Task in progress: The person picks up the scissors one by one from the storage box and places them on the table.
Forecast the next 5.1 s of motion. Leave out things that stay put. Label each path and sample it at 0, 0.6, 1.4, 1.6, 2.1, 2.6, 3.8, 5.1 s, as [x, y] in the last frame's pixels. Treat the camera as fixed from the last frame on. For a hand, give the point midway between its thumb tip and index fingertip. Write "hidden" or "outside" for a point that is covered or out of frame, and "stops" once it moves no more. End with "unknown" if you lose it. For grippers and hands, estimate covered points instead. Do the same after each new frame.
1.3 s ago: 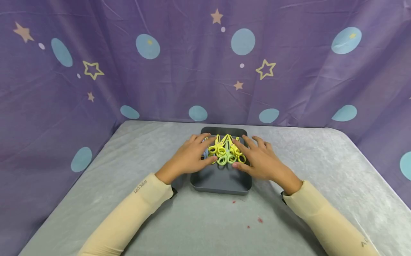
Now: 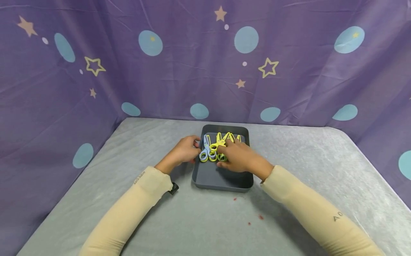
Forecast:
light green scissors: hidden hidden hidden hidden hidden [233, 137] [256, 123] [257, 141]
right hand: [213, 160] [214, 162] [216, 159] [217, 160] [221, 162] [225, 158] [245, 139] [248, 150]

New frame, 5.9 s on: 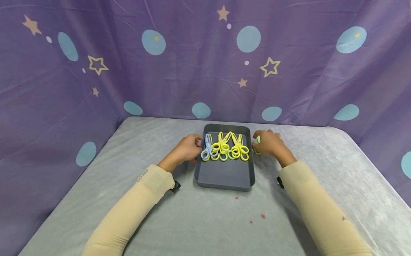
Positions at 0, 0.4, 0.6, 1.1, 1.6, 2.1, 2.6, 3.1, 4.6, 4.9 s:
yellow scissors: [237, 145] [237, 145] [237, 145] [237, 145] [237, 145] [237, 140] [238, 140] [237, 139] [244, 136] [246, 132]
right hand: [248, 142] [244, 138] [235, 138] [224, 143] [221, 150] [222, 150] [221, 152] [222, 154] [230, 148] [233, 146]

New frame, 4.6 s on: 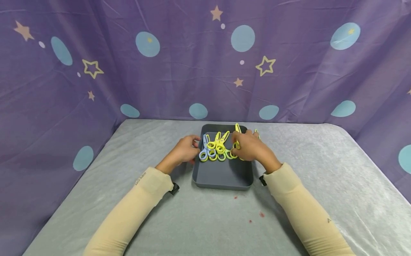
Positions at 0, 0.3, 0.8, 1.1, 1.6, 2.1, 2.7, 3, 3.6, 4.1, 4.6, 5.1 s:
yellow scissors: [238, 136] [241, 132] [251, 130] [255, 130] [265, 132] [275, 134] [273, 140] [270, 142] [271, 142] [271, 143] stops
right hand: [228, 148] [230, 145] [243, 147] [248, 146] [257, 146] [268, 147] [268, 151] [265, 152] [265, 152] [262, 147] [247, 138] [225, 135]

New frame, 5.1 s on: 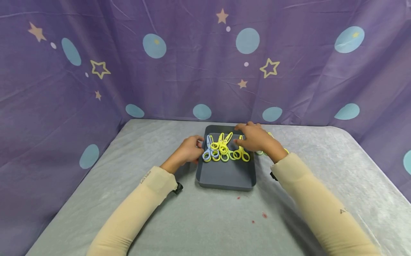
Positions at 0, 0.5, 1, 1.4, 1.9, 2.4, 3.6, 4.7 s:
yellow scissors: [220, 142] [220, 142] [220, 142] [215, 144] [213, 143] [214, 143] [224, 137] [256, 125]
right hand: [229, 136] [213, 138] [205, 142] [206, 147] [210, 149] [213, 151] [217, 149] [246, 140]

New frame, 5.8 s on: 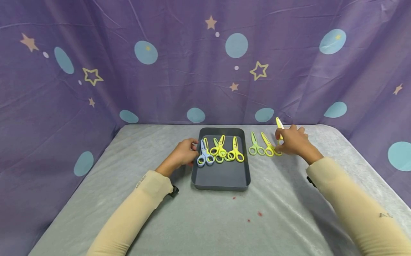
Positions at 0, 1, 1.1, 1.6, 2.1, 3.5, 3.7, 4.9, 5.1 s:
yellow scissors: [281, 131] [286, 142] [286, 143] [285, 144] stops
right hand: [272, 145] [279, 152] [279, 153] [278, 154] [273, 145] [215, 144] [211, 145] [199, 162] [200, 163]

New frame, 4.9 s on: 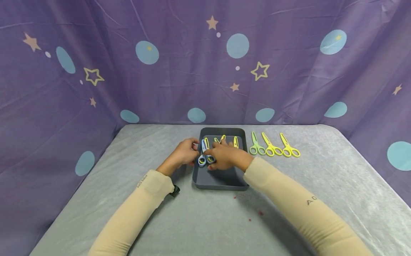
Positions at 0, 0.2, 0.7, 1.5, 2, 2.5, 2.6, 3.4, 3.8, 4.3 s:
light blue scissors: [205, 154] [206, 155] [207, 155] [208, 154] [209, 153] [212, 148] [212, 147] [220, 137] [228, 132] [244, 126]
right hand: [200, 162] [201, 163] [200, 163] [201, 167] [201, 167] [205, 162] [205, 160] [212, 153] [221, 149] [236, 143]

